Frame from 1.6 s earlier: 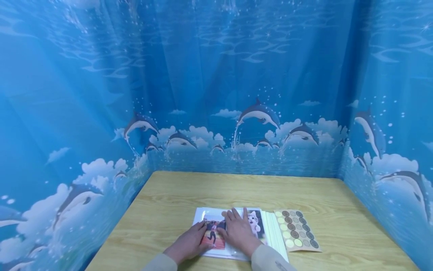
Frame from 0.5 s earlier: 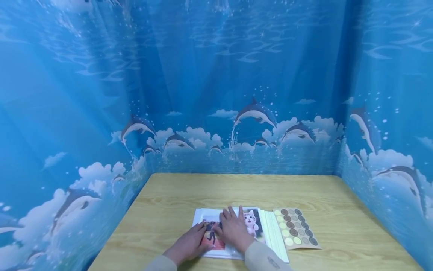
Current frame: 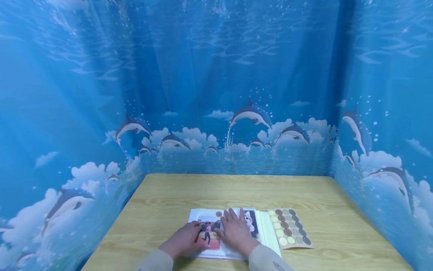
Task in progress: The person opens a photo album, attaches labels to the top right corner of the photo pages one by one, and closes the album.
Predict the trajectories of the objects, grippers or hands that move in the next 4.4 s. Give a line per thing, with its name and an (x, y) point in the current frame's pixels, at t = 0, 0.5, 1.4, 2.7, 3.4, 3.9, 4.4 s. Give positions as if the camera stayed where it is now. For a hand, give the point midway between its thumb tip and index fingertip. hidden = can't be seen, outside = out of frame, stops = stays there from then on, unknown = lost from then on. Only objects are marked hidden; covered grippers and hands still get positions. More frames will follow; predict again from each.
left hand: (204, 237) (204, 234) (211, 221) (258, 219) (275, 228) (278, 234) (280, 230)
right hand: (217, 224) (225, 222) (253, 219) (303, 220) (306, 224) stops

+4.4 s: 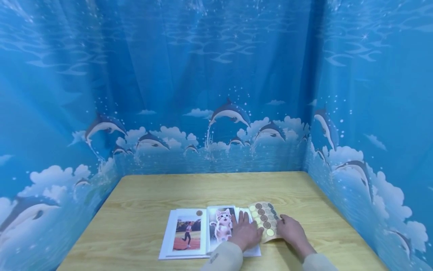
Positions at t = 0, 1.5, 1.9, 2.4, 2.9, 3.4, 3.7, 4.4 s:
sheet of round stickers: (267, 221) (265, 203) (261, 205) (259, 205) (260, 206) (257, 206) (254, 205) (251, 209)
left hand: (259, 225) (257, 207) (248, 205) (252, 210) stops
right hand: (280, 217) (273, 207) (274, 208) (273, 208) (272, 209) (261, 209) (256, 212) (254, 214)

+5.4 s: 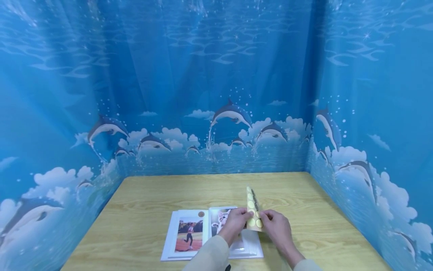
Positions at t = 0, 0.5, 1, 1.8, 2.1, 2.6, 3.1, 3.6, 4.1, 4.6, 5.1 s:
sheet of round stickers: (254, 209) (256, 208) (254, 213) (264, 224) (269, 228) stops
round brown sticker: (260, 213) (263, 212) (270, 208) (269, 209) (267, 209) (265, 211) (262, 212) (260, 213) (256, 213) (251, 213) (246, 211)
left hand: (253, 214) (253, 213) (252, 216) (258, 225) (255, 221) (244, 215) (231, 217) (226, 229) (227, 233) (228, 234) unknown
right hand: (260, 215) (263, 213) (273, 209) (271, 209) (270, 210) (268, 213) (266, 213) (262, 213) (258, 213) (253, 212) (248, 211)

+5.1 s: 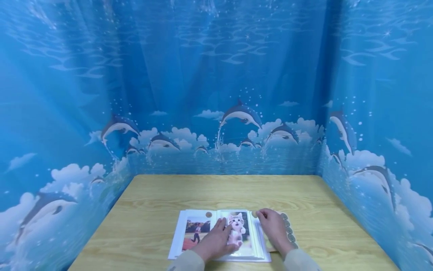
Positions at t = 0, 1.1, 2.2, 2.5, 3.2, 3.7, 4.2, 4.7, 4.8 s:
round brown sticker: (254, 214) (245, 209) (242, 213) (241, 213) hidden hidden hidden hidden hidden
right hand: (256, 213) (246, 209) (241, 214) (241, 214) (238, 220) (237, 222) (238, 223) (238, 219) (237, 219)

